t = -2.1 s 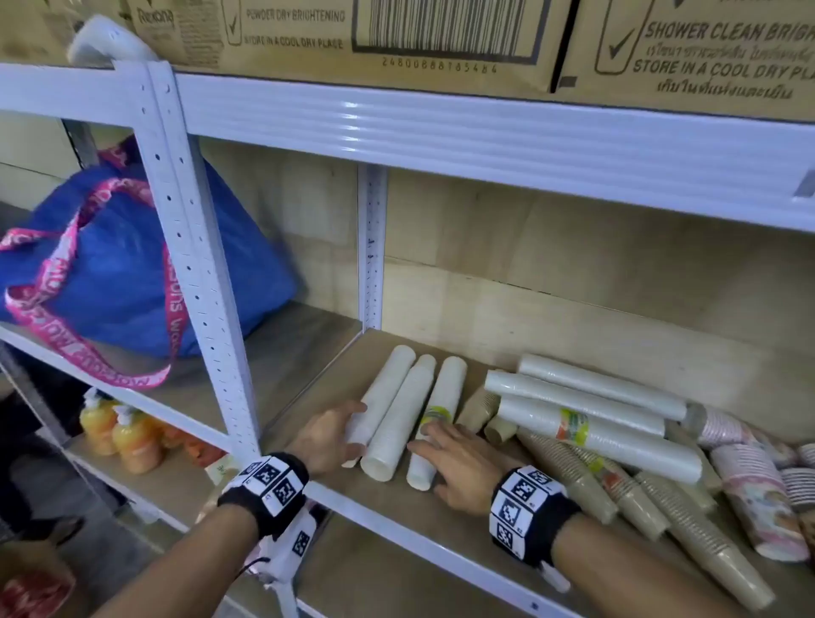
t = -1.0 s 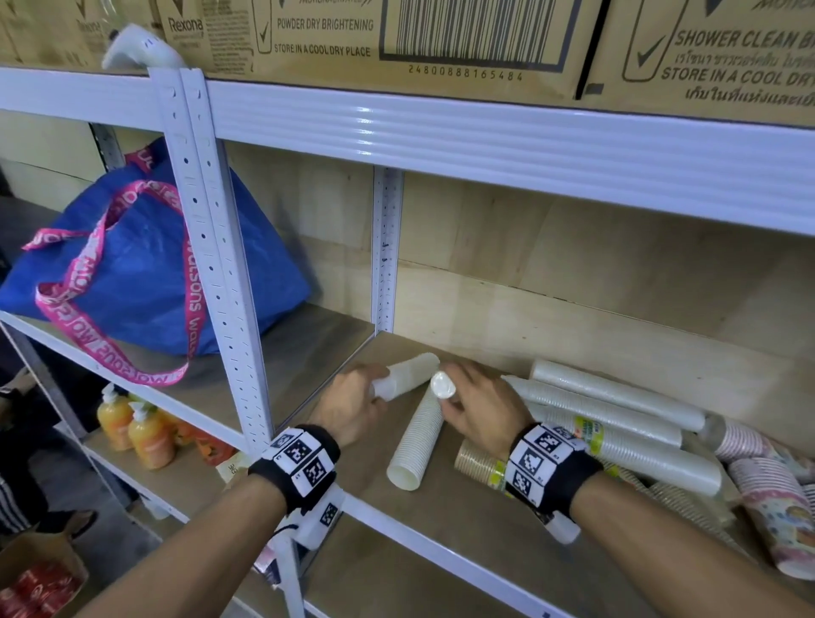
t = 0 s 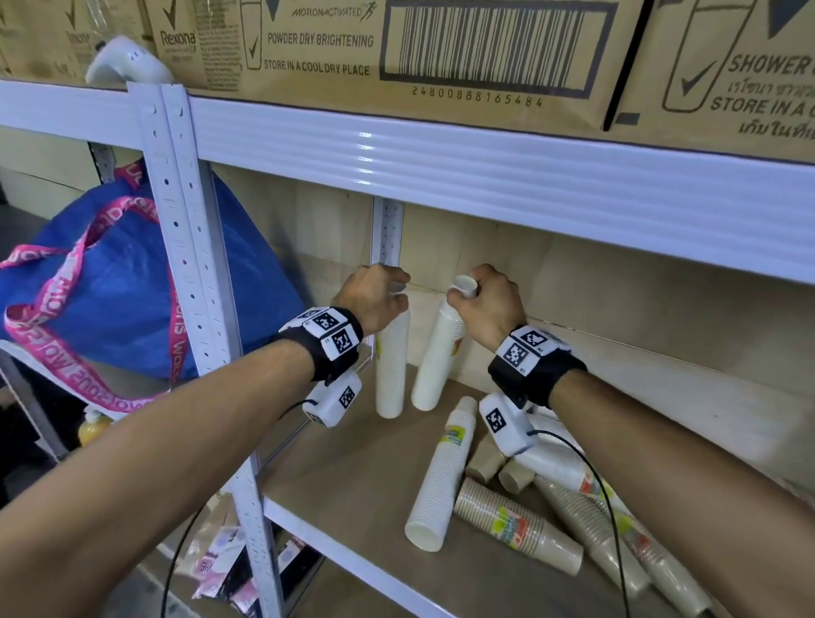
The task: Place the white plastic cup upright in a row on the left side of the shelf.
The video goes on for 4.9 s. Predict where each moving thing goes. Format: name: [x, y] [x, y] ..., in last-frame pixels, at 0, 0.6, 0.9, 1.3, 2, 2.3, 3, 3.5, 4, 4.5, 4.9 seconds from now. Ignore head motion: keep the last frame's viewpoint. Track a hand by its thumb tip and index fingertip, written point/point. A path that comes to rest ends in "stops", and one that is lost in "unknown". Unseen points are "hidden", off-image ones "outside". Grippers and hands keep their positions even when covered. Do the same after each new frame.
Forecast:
white plastic cup stack: [441, 348] [408, 335] [406, 333] [409, 334] [410, 335] [409, 334] [434, 367] stops
white plastic cup stack: [573, 474] [573, 474] [573, 474] [573, 474] [573, 474] [573, 474] [573, 474] [573, 474] [595, 489] stops
left hand: [403, 294]/[406, 273] [401, 292]/[403, 276] [393, 294]/[401, 274] [399, 289]/[398, 269] [400, 289]/[400, 274] [401, 291]/[401, 271] [424, 266]/[421, 250] [487, 362]/[487, 345] [459, 478]/[444, 437] [464, 493]/[450, 451] [456, 496]/[449, 439]
right hand: [453, 289]/[464, 286] [419, 297]/[429, 291] [419, 300]/[421, 277] [417, 298]/[427, 278] [422, 301]/[419, 278] [421, 300]/[423, 275] [454, 303]/[461, 275] [537, 413]/[541, 376] [577, 493]/[575, 447] [589, 491]/[583, 451] [591, 490]/[580, 446]

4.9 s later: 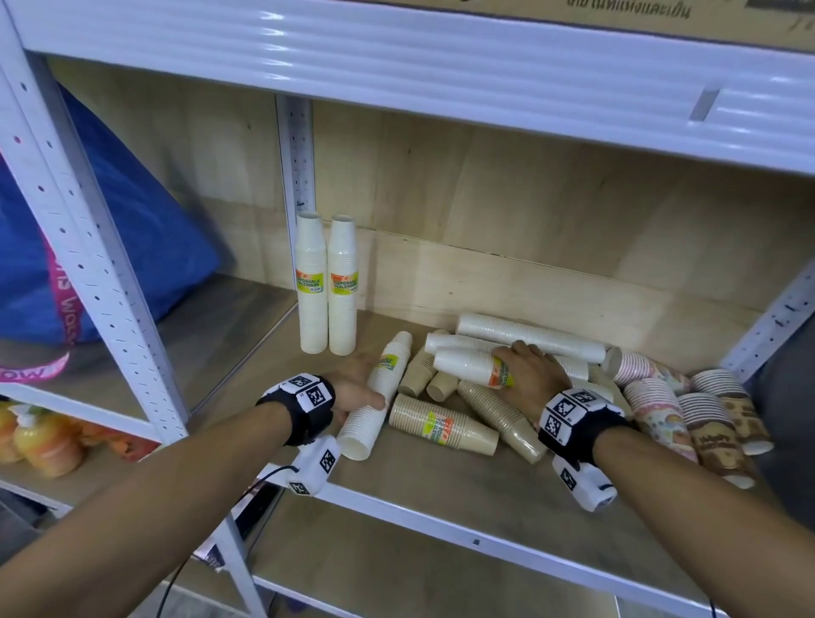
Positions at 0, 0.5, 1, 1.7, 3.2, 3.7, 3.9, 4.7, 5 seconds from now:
white plastic cup stack: [377, 395] [369, 324] [324, 301] [323, 327] [321, 335] [307, 307] [300, 304] [303, 314] [303, 314]
white plastic cup stack: [497, 372] [439, 281] [362, 296] [357, 328] [358, 334] [344, 307] [337, 304] stops
left hand: [386, 409]/[379, 363] [369, 356]/[359, 302] [331, 351]/[321, 302] [336, 373]/[323, 328] [340, 262]/[335, 244] [330, 236]/[321, 222] [320, 235]/[312, 222] [327, 216]/[316, 200] [385, 178]/[377, 162]
right hand: [501, 385]/[492, 351] [441, 317]/[450, 280] [353, 296]/[375, 266] [351, 333]/[369, 303] [355, 265]/[352, 247] [341, 244]/[344, 228] [337, 242]/[339, 226] [349, 233]/[356, 210] [423, 226]/[430, 208]

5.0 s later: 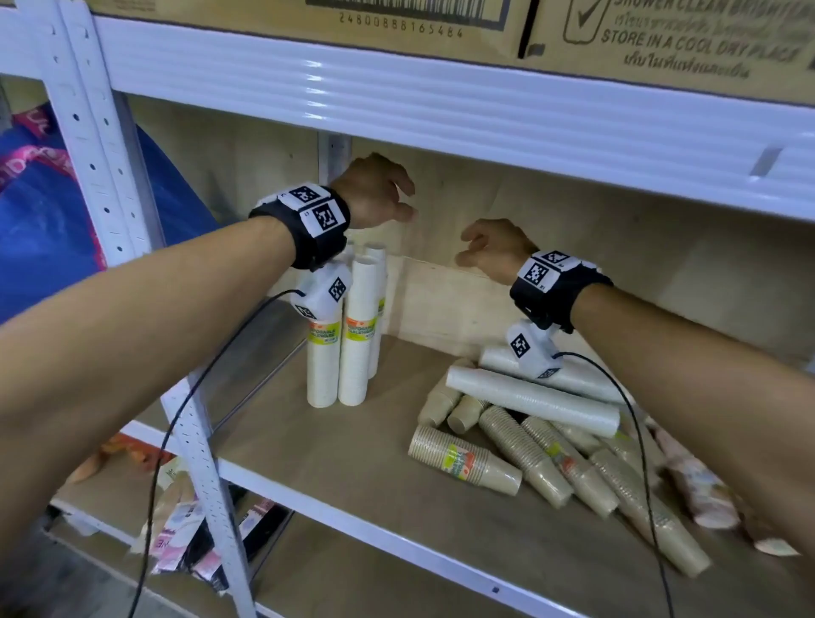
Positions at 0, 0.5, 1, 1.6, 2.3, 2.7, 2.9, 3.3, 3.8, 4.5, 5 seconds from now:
white plastic cup stack: [532, 399] [532, 399] [534, 395] [533, 397] [559, 366] [526, 314] [484, 294] [407, 324] [380, 369] stops
white plastic cup stack: [560, 375] [560, 375] [554, 369] [548, 369] [571, 347] [581, 305] [544, 298] [460, 322] [424, 366] [422, 374] [422, 375]
left hand: [419, 210]/[412, 193] [511, 316]/[507, 298] [483, 392]/[490, 369] [467, 399]/[483, 370] [511, 335]/[517, 317] [508, 261]/[513, 239] [481, 236]/[487, 207] [422, 258]/[423, 228] [393, 308]/[398, 281] [393, 295]/[394, 277] [398, 298]/[394, 280]
right hand: [453, 256]/[460, 239] [573, 331]/[580, 312] [608, 385]/[612, 359] [590, 396]/[593, 377] [604, 345]/[610, 323] [582, 271]/[589, 239] [544, 239]/[553, 201] [458, 255]/[464, 214] [419, 302]/[421, 267] [416, 300]/[412, 282] [417, 296]/[414, 277]

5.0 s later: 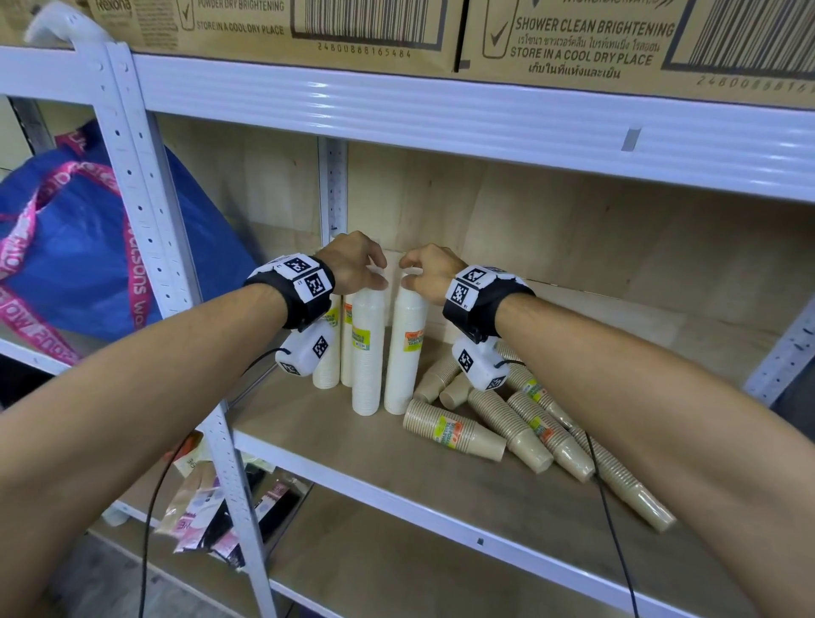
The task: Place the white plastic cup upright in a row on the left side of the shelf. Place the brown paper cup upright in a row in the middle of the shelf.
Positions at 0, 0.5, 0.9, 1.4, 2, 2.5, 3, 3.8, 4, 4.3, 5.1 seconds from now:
white plastic cup stack: [368, 342] [370, 341] [373, 340] [345, 335] [293, 332] [306, 317] stops
white plastic cup stack: [405, 342] [404, 341] [405, 340] [380, 335] [327, 334] [338, 318] stops
brown paper cup stack: [437, 378] [437, 378] [437, 378] [437, 378] [437, 378] [437, 378] [437, 378] [437, 378] [444, 368] [442, 368] [441, 353]
brown paper cup stack: [453, 431] [453, 431] [453, 431] [453, 431] [453, 431] [453, 431] [453, 431] [453, 431] [451, 429] [447, 430] [455, 411]
left hand: [387, 281]/[384, 267] [389, 277]/[387, 263] [391, 281]/[390, 267] [367, 278]/[368, 267] [313, 278]/[315, 269] [325, 255]/[325, 244] [414, 254]/[415, 243] [442, 387]/[439, 360] [434, 395]/[434, 366] [433, 399]/[429, 366] [434, 360]/[432, 343]
right hand: [405, 279]/[403, 263] [400, 279]/[404, 263] [400, 282]/[400, 266] [371, 272]/[374, 260] [325, 279]/[330, 265] [332, 265]/[337, 253] [417, 287]/[422, 272] [463, 429]/[470, 408] [464, 444]/[471, 409] [461, 453]/[470, 414] [475, 417]/[482, 394]

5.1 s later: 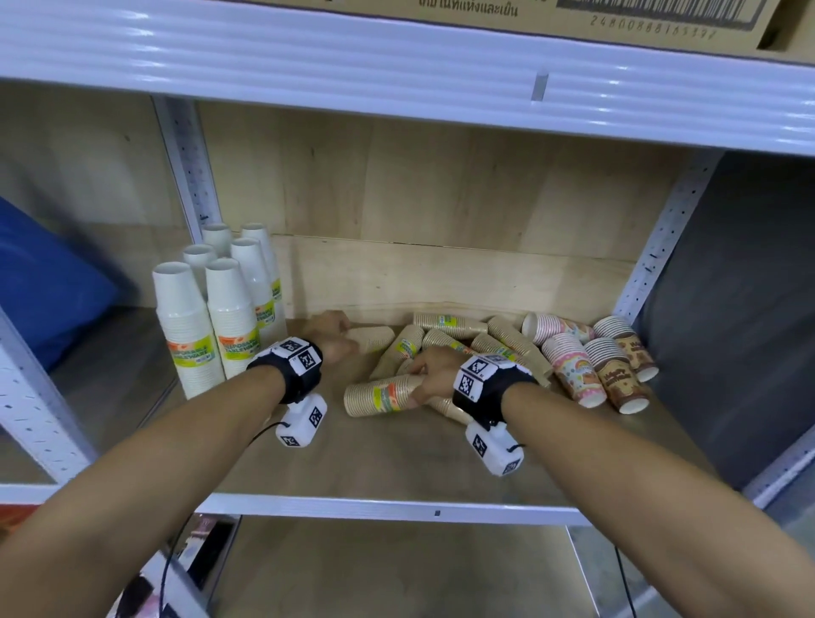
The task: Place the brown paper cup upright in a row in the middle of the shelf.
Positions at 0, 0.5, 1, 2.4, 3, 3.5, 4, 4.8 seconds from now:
brown paper cup stack: [363, 340] [358, 322] [350, 313] stops
brown paper cup stack: [388, 395] [393, 344] [378, 313] [376, 314] [367, 307] stops
brown paper cup stack: [446, 408] [446, 408] [446, 408] [446, 408] [446, 408] [446, 408] [445, 388] [431, 378]
left hand: [356, 347]/[350, 329] [359, 280]/[355, 269] [337, 274]/[340, 267] [337, 280]/[331, 281] [370, 263]/[363, 245] [401, 313]/[396, 297] [395, 362]/[388, 332] [375, 350]/[374, 328]
right hand: [409, 397]/[411, 370] [387, 316]/[391, 295] [366, 297]/[369, 275] [360, 297]/[356, 276] [385, 294]/[388, 264] [431, 335]/[436, 315] [437, 401]/[438, 378] [446, 375]/[451, 365]

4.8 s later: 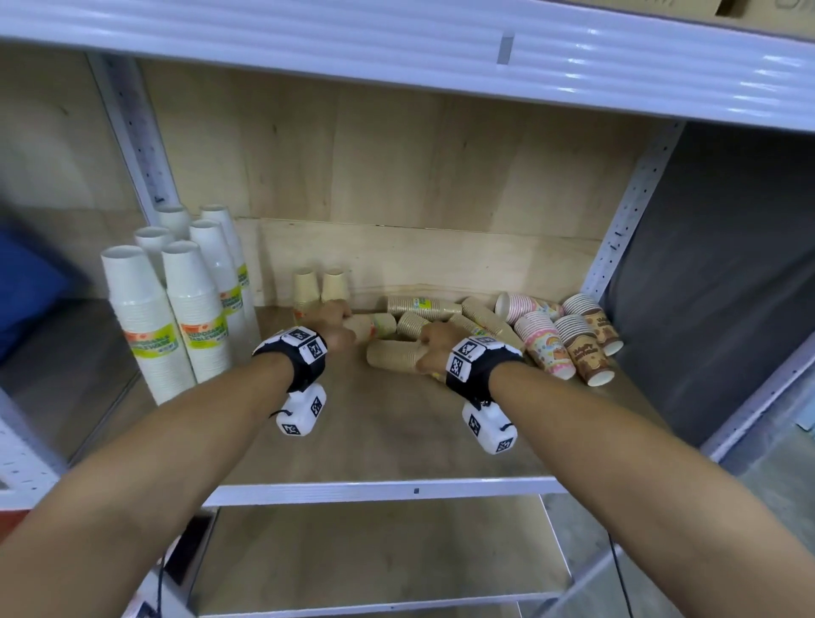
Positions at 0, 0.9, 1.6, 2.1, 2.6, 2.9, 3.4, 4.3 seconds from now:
brown paper cup stack: [363, 327] [303, 329] [300, 329] [300, 326] [297, 325] [310, 329] stops
brown paper cup stack: [405, 357] [349, 329] [335, 333] [337, 331] stops
left hand: [350, 334]/[348, 312] [309, 300]/[318, 286] [308, 294]/[307, 286] [308, 295]/[310, 292] [306, 294]/[306, 285] [316, 272]/[316, 254] [417, 279]/[416, 258] [458, 389]/[468, 363]
right hand: [422, 356]/[426, 347] [355, 302]/[349, 291] [327, 309]/[330, 294] [326, 307]/[331, 294] [324, 305]/[329, 293] [337, 285]/[350, 263] [454, 291]/[461, 272] [515, 404]/[525, 370]

